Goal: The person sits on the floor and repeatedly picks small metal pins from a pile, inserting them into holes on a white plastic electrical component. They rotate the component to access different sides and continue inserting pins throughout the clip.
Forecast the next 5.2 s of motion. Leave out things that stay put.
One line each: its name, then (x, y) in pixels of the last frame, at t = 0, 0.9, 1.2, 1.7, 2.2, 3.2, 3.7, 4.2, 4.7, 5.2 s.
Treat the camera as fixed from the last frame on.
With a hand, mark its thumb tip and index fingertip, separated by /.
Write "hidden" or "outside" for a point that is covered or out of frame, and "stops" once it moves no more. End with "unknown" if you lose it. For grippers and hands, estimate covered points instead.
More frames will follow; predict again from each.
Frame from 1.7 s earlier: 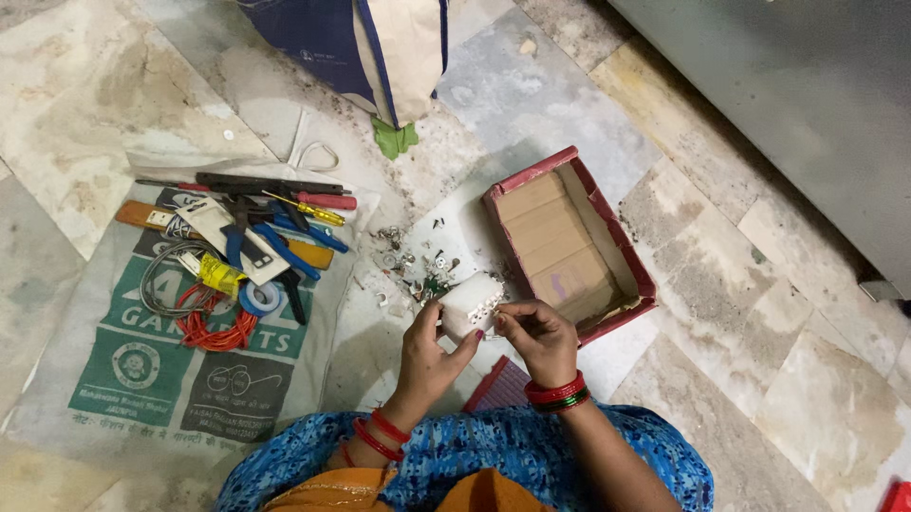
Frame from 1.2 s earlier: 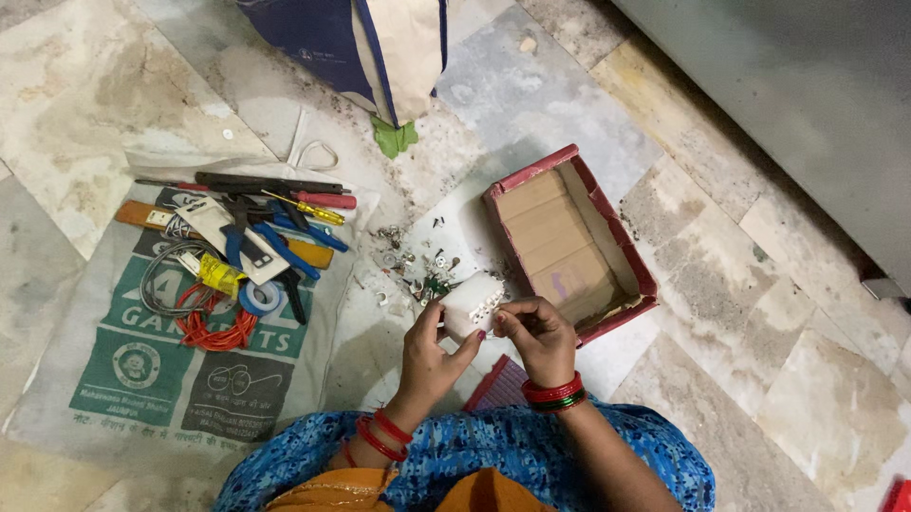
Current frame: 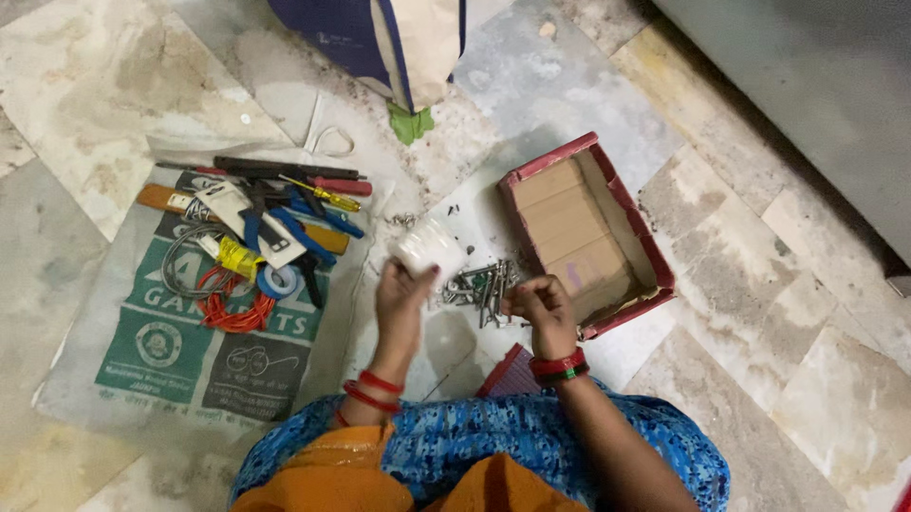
white plastic electrical component: (427, 250) (376, 228) (400, 233) (450, 268) (458, 281) (470, 288) (475, 289) (472, 289) stops
small metal pin: hidden hidden hidden (509, 309) (515, 291) (507, 293) (503, 300) (496, 301) (488, 304) (483, 304)
left hand: (433, 268)/(418, 248) (384, 242)/(369, 228) (409, 258)/(394, 239) (453, 288)/(439, 258) (461, 302)/(448, 273) (476, 309)/(456, 284) (481, 313)/(462, 289) (482, 313)/(457, 294) stops
right hand: (525, 289)/(523, 288) (437, 306)/(428, 296) (454, 304)/(453, 293) (520, 316)/(518, 303) (524, 298)/(519, 284) (517, 299)/(514, 290) (509, 305)/(510, 298) (504, 305)/(504, 297) (494, 307)/(496, 299) (489, 310)/(495, 298)

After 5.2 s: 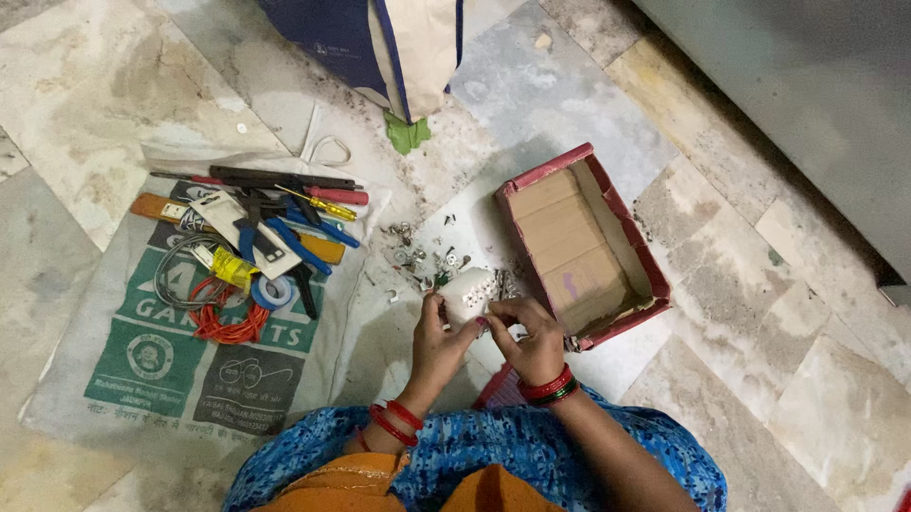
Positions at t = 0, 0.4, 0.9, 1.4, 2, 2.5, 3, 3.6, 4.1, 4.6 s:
white plastic electrical component: (468, 296) (471, 299) (472, 300) (475, 302) (402, 250) (383, 243) (386, 242) (387, 244) (413, 255) (434, 271)
left hand: (480, 321)/(453, 299) (480, 322)/(455, 303) (483, 323)/(455, 302) (487, 328)/(460, 306) (411, 267)/(388, 253) (391, 261)/(369, 247) (394, 262)/(372, 246) (395, 263)/(373, 247) (416, 271)/(402, 254) (435, 287)/(419, 265)
right hand: (491, 319)/(497, 307) (501, 313)/(505, 310) (501, 312)/(505, 309) (500, 312)/(504, 309) (507, 298)/(509, 291) (467, 315)/(455, 304) (461, 282)/(452, 269) (443, 274)/(449, 270) (515, 324)/(509, 321) (499, 324)/(501, 312)

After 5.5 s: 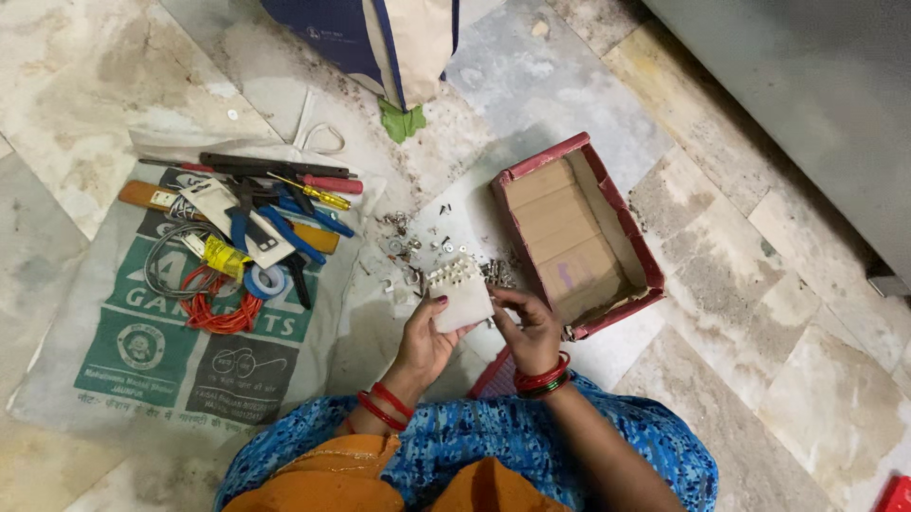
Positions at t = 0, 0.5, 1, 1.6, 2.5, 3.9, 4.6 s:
small metal pin: (494, 303) (498, 306) (496, 311) (494, 302) (490, 299) (479, 309) (475, 304)
left hand: (440, 299)/(459, 286) (443, 304)/(460, 283) (440, 301)/(463, 289) (440, 304)/(456, 287) (469, 310)/(448, 271) (466, 311)/(443, 271) (463, 308)/(436, 269)
right hand: (494, 308)/(497, 292) (494, 311)/(497, 288) (494, 315)/(492, 301) (503, 307)/(504, 298) (494, 306)/(497, 298) (487, 318)/(483, 306) (483, 317)/(477, 300)

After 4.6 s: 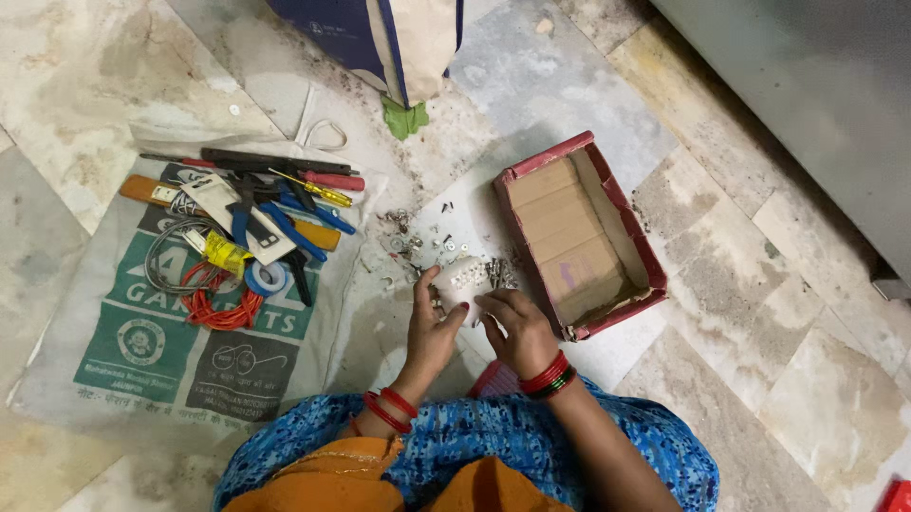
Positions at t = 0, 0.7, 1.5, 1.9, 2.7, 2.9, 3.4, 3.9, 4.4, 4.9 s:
white plastic electrical component: (461, 286) (468, 293) (470, 293) (469, 294) (474, 297) (476, 300) (475, 298) (474, 297) (475, 297) (469, 292)
small metal pin: (477, 303) (482, 299) hidden hidden hidden (504, 295) hidden hidden hidden (499, 303)
left hand: (464, 306)/(438, 266) (467, 310)/(445, 269) (467, 312)/(448, 269) (466, 312)/(447, 270) (468, 315)/(452, 276) (468, 315)/(454, 277) (468, 313)/(452, 276) (470, 314)/(451, 276) (469, 314)/(450, 276) (471, 314)/(444, 271)
right hand: (485, 317)/(479, 299) (495, 313)/(489, 300) (499, 315)/(494, 300) (496, 322)/(488, 302) (499, 312)/(491, 300) (510, 304)/(510, 293) (505, 317)/(495, 300) (496, 321)/(493, 307) (499, 318)/(494, 307) (503, 312)/(507, 302)

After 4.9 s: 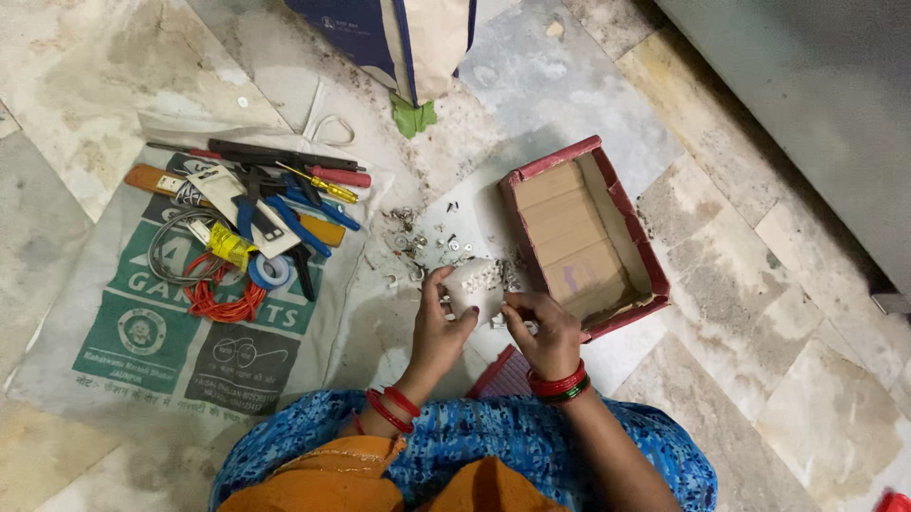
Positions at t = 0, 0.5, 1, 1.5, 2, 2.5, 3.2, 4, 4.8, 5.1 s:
white plastic electrical component: (474, 290) (474, 293) (474, 292) (475, 292) (476, 295) (462, 283) (405, 234) (421, 248) (461, 273) (467, 279)
small metal pin: hidden hidden hidden hidden hidden hidden hidden (473, 276) (493, 312) (498, 309)
left hand: (475, 312)/(449, 268) (484, 318)/(453, 287) (485, 317)/(454, 287) (483, 319)/(456, 290) (483, 320)/(456, 289) (460, 298)/(435, 274) (404, 252)/(383, 235) (418, 266)/(401, 245) (458, 291)/(439, 263) (465, 300)/(441, 269)
right hand: (508, 311)/(512, 301) (501, 305)/(503, 298) (501, 309)/(498, 299) (501, 306)/(501, 298) (497, 307)/(507, 303) (526, 292)/(531, 289) (472, 297)/(470, 287) (477, 279)/(476, 285) (497, 315)/(494, 304) (505, 309)/(495, 299)

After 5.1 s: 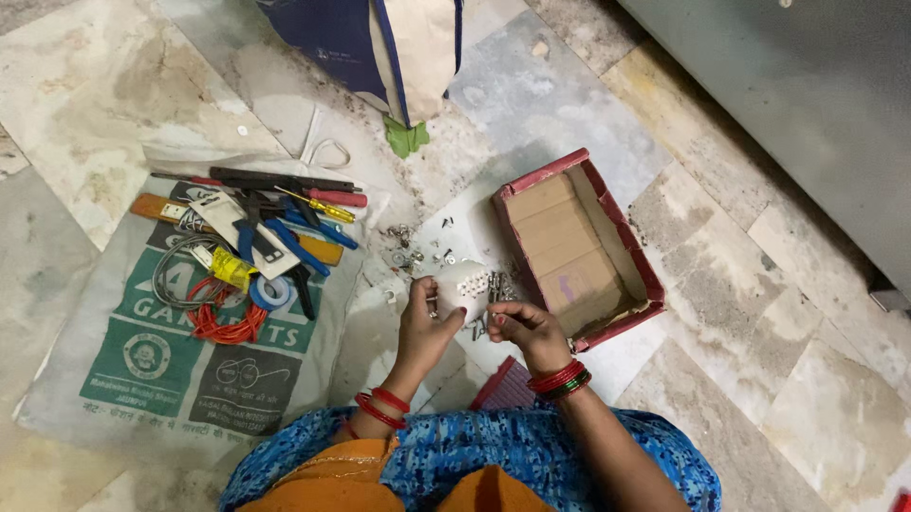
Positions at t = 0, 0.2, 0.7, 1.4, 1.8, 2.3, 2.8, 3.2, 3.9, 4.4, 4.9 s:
white plastic electrical component: (463, 290) (467, 291) (476, 296) (481, 301) (481, 300) (479, 302) (471, 298) stops
left hand: (461, 311)/(437, 282) (467, 313)/(443, 283) (474, 319)/(449, 290) (482, 327)/(467, 284) (478, 328)/(466, 285) (478, 328)/(462, 287) (471, 322)/(459, 293) (462, 315)/(456, 292) (467, 319)/(457, 294) stops

